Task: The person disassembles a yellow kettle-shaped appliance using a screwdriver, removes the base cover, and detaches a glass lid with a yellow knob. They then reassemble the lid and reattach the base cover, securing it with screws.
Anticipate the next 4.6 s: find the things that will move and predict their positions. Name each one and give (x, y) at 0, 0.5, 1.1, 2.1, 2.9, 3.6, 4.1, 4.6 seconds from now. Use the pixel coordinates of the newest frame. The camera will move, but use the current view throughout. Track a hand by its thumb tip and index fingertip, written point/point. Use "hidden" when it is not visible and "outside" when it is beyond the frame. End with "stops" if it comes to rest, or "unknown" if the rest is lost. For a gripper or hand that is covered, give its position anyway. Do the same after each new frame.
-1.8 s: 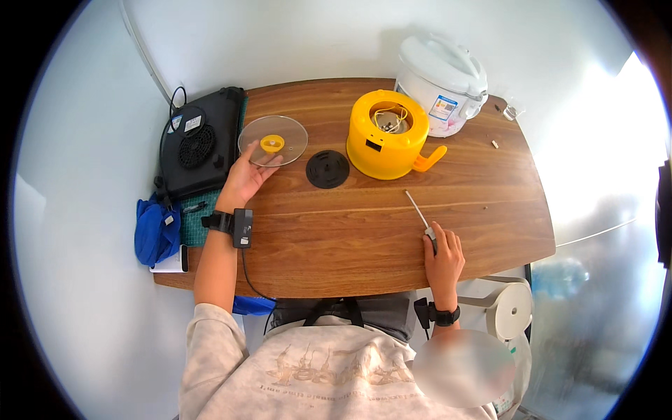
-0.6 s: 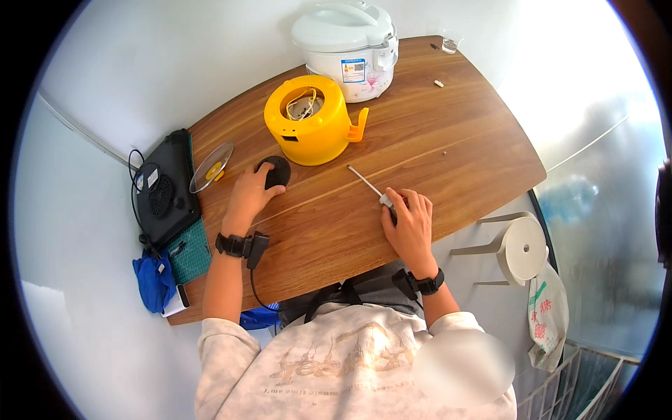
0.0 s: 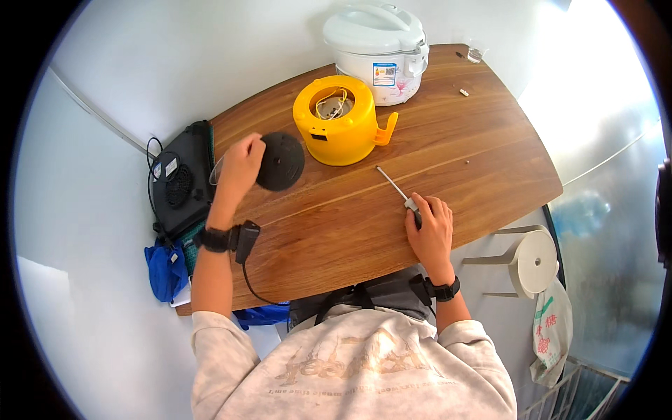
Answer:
black round base cover: (278, 161) (331, 99) (334, 102) (337, 103) (322, 197) (330, 221) (333, 228) (334, 230)
yellow electric pot with handle: (336, 121) (336, 121) (336, 121) (343, 124) (328, 204) (331, 224) (332, 229) (333, 231)
screwdriver with grey handle: (407, 201) (411, 199) (412, 199) hidden (419, 195) (389, 184) stops
left hand: (262, 139)/(264, 145) (313, 84)/(316, 81) (331, 107)/(324, 91) (338, 116)/(335, 102) (329, 239)/(314, 195) (329, 282)/(320, 226) (327, 287)/(323, 243) (324, 290)/(321, 254)

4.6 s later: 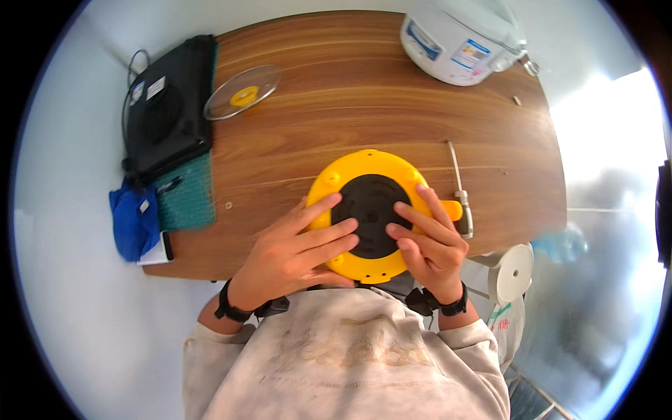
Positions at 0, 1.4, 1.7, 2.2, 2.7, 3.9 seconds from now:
black round base cover: (372, 216) (365, 203) stops
yellow electric pot with handle: (370, 216) (363, 204) stops
small metal nut: (228, 205) (260, 193) (357, 205) (368, 204) stops
left hand: (345, 284)/(352, 245) (256, 199)/(255, 193) (344, 204)/(341, 195) (359, 198)/(359, 192) (344, 203)/(357, 197) (330, 208)/(344, 199)
right hand: (399, 236)/(391, 227) (451, 197)/(450, 182) (453, 203)/(452, 189) (448, 208)/(449, 193) (449, 210)/(447, 194) (446, 213)/(443, 198)

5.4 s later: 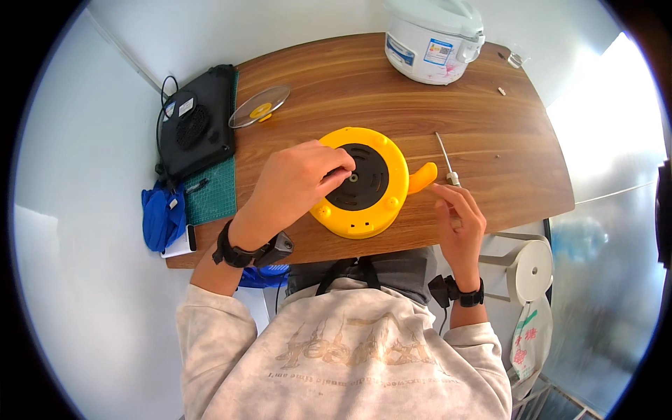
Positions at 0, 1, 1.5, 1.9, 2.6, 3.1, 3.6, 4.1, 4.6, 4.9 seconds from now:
screwdriver with grey handle: (450, 173) (450, 173) (450, 173) (452, 174) (455, 173) (469, 154) (399, 155) (387, 152) (361, 140) (344, 141)
left hand: (343, 175)/(347, 166) (346, 184)/(350, 176) (343, 193)/(353, 184) (343, 193)/(351, 170) (347, 192)/(354, 177) stops
right hand: (442, 201)/(437, 187) (444, 202)/(439, 189) (458, 199)/(454, 185) (465, 200)/(469, 190) (468, 195)/(479, 190) (518, 156)/(534, 136) (425, 139)/(449, 120) (390, 131)/(431, 115) (341, 130)/(381, 91) (356, 133)/(333, 84)

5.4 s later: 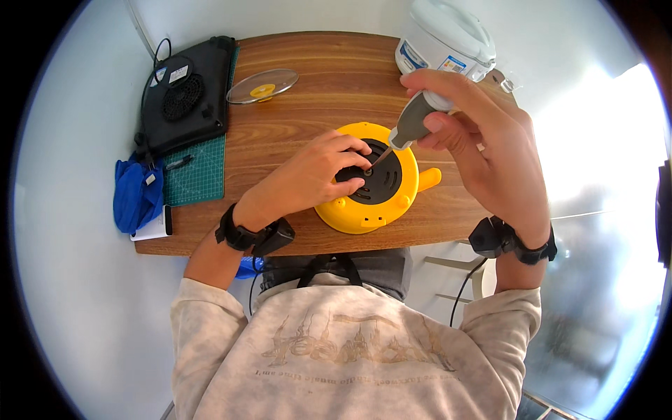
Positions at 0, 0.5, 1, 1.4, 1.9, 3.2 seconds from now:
screwdriver with grey handle: (404, 131) (406, 130) (401, 137) (402, 134) (401, 134) (396, 147)
right hand: (432, 115)/(415, 84) (433, 115)/(425, 89) (416, 133)/(414, 92) (421, 130)/(405, 84) (420, 133)/(413, 88) (398, 164)/(384, 120)

